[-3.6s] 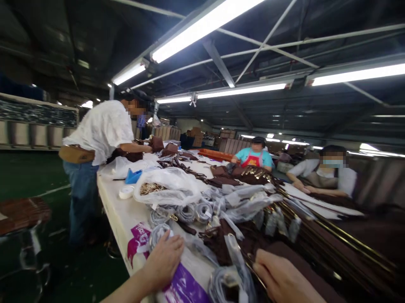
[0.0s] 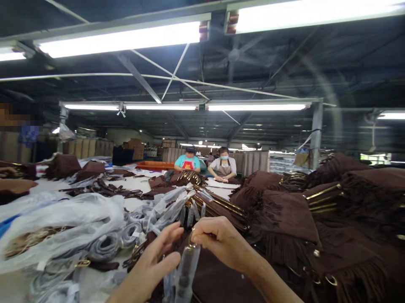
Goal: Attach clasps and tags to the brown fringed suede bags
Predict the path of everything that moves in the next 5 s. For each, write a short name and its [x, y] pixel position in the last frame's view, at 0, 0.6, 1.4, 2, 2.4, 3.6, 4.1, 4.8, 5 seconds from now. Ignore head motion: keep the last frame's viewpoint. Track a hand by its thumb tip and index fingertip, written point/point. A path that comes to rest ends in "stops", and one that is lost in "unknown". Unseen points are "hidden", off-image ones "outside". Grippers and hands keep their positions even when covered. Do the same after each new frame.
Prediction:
coiled strap in plastic wrap with gold clasp: [180, 282] [197, 265] outside outside outside outside outside stops
brown fringed suede bag: [218, 274] [218, 274] [218, 274] [218, 274] [218, 274] [220, 284] [215, 282] [217, 276] [219, 277]
thin plastic loop fastener: hidden [209, 248] [229, 270] hidden hidden hidden hidden hidden outside
left hand: [184, 258]/[186, 233] [204, 256]/[207, 264] [236, 274]/[234, 294] [233, 265]/[232, 280] [254, 273]/[255, 289] [224, 263]/[218, 267] [207, 273]/[223, 277] outside outside
right hand: [195, 236]/[197, 250] [222, 263]/[230, 277] [234, 302]/[228, 288] [245, 289]/[244, 292] [254, 299]/outside outside outside outside outside

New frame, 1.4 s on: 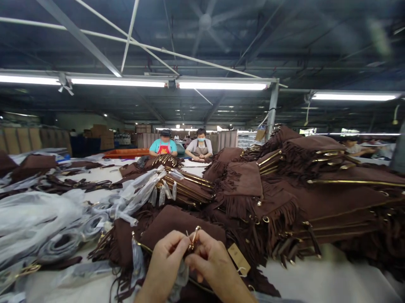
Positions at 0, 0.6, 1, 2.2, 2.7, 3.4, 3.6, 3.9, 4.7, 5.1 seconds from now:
coiled strap in plastic wrap with gold clasp: [179, 279] [170, 294] outside outside outside outside outside outside outside outside
brown fringed suede bag: [180, 236] [180, 236] [180, 236] [185, 248] [181, 247] [184, 241] [185, 242] [186, 243] [185, 236] [185, 236]
thin plastic loop fastener: [188, 235] hidden hidden hidden hidden hidden [211, 262] [210, 260] [206, 256] [204, 253]
left hand: [192, 236]/[191, 252] [192, 230]/[191, 242] [206, 232]/[206, 244] [189, 230]/[184, 235] [174, 242]/[189, 241] [201, 264]/[214, 256] [200, 262]/[212, 254] [199, 262]/[210, 253] [195, 252]/[195, 256] [205, 258]/[205, 258]
right hand: [191, 258]/[187, 249] [202, 245]/[202, 248] [206, 251]/[203, 255] [196, 275]/[197, 289] [205, 258]/[207, 273] [211, 258]/[215, 274] [215, 264]/[220, 278] [219, 268]/[217, 279] [205, 255]/[211, 262] [207, 266]/[206, 260]

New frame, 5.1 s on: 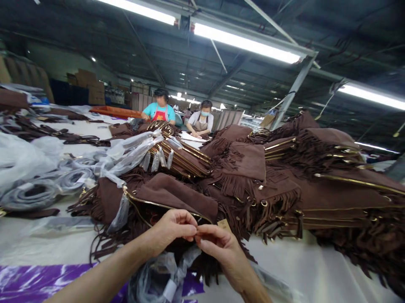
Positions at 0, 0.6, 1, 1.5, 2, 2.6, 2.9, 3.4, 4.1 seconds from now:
coiled strap in plastic wrap with gold clasp: [158, 279] [160, 279] [159, 281] [160, 280] [162, 281] [154, 283] [146, 278] hidden hidden
brown fringed suede bag: [176, 206] [176, 206] [176, 206] [176, 206] [176, 206] [178, 207] [178, 214] [177, 217] [177, 220]
left hand: [197, 231]/[196, 231] [195, 232]/[195, 235] [196, 234]/[195, 238] [195, 234]/[194, 238] [195, 236]/[195, 239] [189, 228]/[193, 232] [166, 214]/[173, 211] [168, 212]/[173, 213] [130, 206]/[125, 207]
right hand: [200, 242]/[198, 233] [201, 231]/[200, 231] [200, 233]/[200, 236] [202, 231]/[202, 237] [201, 231]/[201, 237] [183, 271]/[180, 256] [162, 287]/[159, 286] [176, 214]/[164, 213] [117, 233]/[120, 217]

